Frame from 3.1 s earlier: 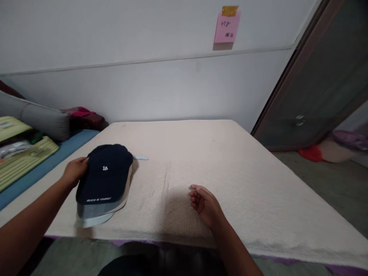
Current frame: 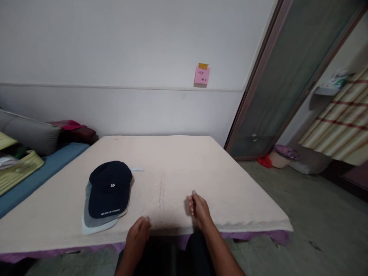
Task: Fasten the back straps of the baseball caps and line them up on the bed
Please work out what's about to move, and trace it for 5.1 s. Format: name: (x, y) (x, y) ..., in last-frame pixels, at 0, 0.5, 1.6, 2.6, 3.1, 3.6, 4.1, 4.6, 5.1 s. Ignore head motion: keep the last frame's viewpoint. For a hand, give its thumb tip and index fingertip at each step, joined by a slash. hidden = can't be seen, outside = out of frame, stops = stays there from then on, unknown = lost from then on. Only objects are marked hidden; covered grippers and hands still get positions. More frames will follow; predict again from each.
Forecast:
navy baseball cap: (111, 188) (111, 188) (111, 188) (112, 187) (112, 188) (119, 183) (153, 163) (186, 176) (177, 196)
left hand: (148, 216)/(150, 230) (169, 182)/(185, 206) (139, 220)/(140, 223) (108, 202)/(94, 200) (106, 203)/(95, 205) (112, 191)/(104, 196) (167, 175)/(163, 170) (184, 180)/(186, 175) unknown
right hand: (193, 190)/(190, 198) (240, 173)/(220, 197) (192, 223)/(189, 224) (192, 231)/(188, 235) (191, 231)/(187, 235) (195, 230)/(191, 231) (194, 184)/(189, 188) (207, 172)/(201, 168) (203, 181)/(195, 186)

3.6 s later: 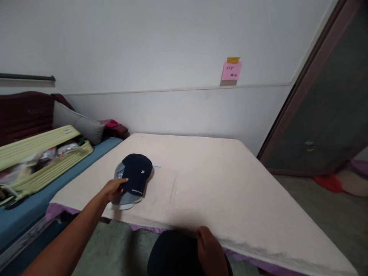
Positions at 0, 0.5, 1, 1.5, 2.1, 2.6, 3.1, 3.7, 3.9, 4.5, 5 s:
navy baseball cap: (137, 173) (168, 160) (201, 177) (187, 192) (194, 201) (198, 204) (196, 203) (196, 205) (196, 205) (195, 208) (195, 208)
left hand: (130, 178)/(124, 181) (176, 173)/(173, 168) (195, 181)/(198, 177) unknown
right hand: (200, 235)/(196, 235) (204, 187)/(198, 191) (222, 178)/(216, 173) (215, 186)/(205, 190) (210, 179)/(209, 177) (219, 172)/(214, 173) (201, 181)/(200, 186) (198, 178)/(199, 183) (201, 176)/(202, 180) (198, 180)/(199, 183) (200, 179)/(200, 183)

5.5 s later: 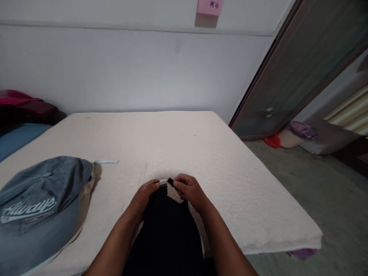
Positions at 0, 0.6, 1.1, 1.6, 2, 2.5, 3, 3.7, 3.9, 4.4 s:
navy baseball cap: (167, 236) (166, 237) (167, 239) (166, 240) (167, 240) (165, 238) (166, 239) (167, 243) stops
left hand: (162, 184)/(166, 184) (164, 184)/(164, 188) (165, 189)/(166, 190) (168, 190)/(168, 191) (168, 194)/(170, 190) (161, 185)/(165, 185) (161, 187)/(166, 188) (169, 192)/(172, 194) (169, 191)/(172, 195) (170, 195)/(172, 197)
right hand: (173, 182)/(176, 187) (171, 187)/(174, 191) (173, 190)/(175, 193) (172, 189)/(172, 190) (170, 184)/(167, 184) (174, 185)/(172, 182) (178, 186)/(174, 181) (173, 189)/(171, 183) (175, 186)/(172, 183) (173, 189)/(174, 186)

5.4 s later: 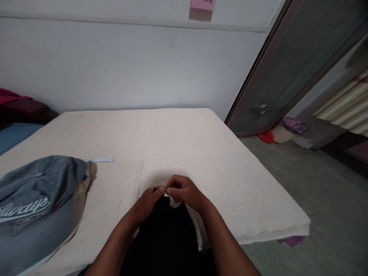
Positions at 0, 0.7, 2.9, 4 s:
navy baseball cap: (166, 239) (166, 239) (158, 181) (220, 136)
left hand: (166, 187)/(171, 197) (164, 184)/(169, 193) (129, 172)/(132, 160) (137, 176)/(137, 175)
right hand: (167, 190)/(169, 189) (167, 185)/(167, 188) (195, 193)/(187, 186) unknown

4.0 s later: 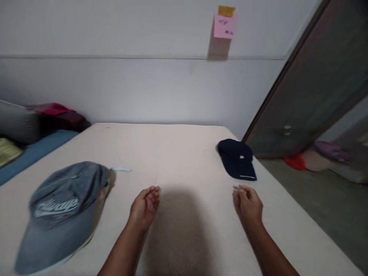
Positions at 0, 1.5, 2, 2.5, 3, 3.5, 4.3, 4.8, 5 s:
gray "Always" baseball cap: (64, 210) (153, 217) (188, 229) (174, 238) (177, 241) (182, 248) (183, 258) stops
left hand: (152, 189)/(153, 188) (130, 195)/(128, 190) (168, 195)/(178, 202) (159, 198)/(159, 191) (165, 200)/(167, 193) (172, 197)/(172, 200) (181, 202)/(181, 202) (177, 198)/(178, 199) (176, 197)/(176, 196)

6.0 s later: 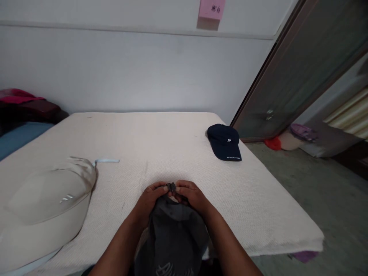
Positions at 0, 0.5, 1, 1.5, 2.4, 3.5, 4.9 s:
gray "Always" baseball cap: (173, 239) (173, 241) (173, 242) (173, 243) stops
left hand: (170, 187)/(171, 187) (170, 188)/(170, 196) (171, 188)/(172, 195) (173, 191)/(173, 193) (173, 192)/(173, 197) (176, 196)/(174, 196) (175, 197)/(172, 196)
right hand: (175, 189)/(173, 196) (175, 187)/(177, 195) (176, 189)/(172, 199) (176, 191)/(176, 200) (176, 196)/(173, 189) (180, 184)/(177, 185) (177, 194)/(178, 194)

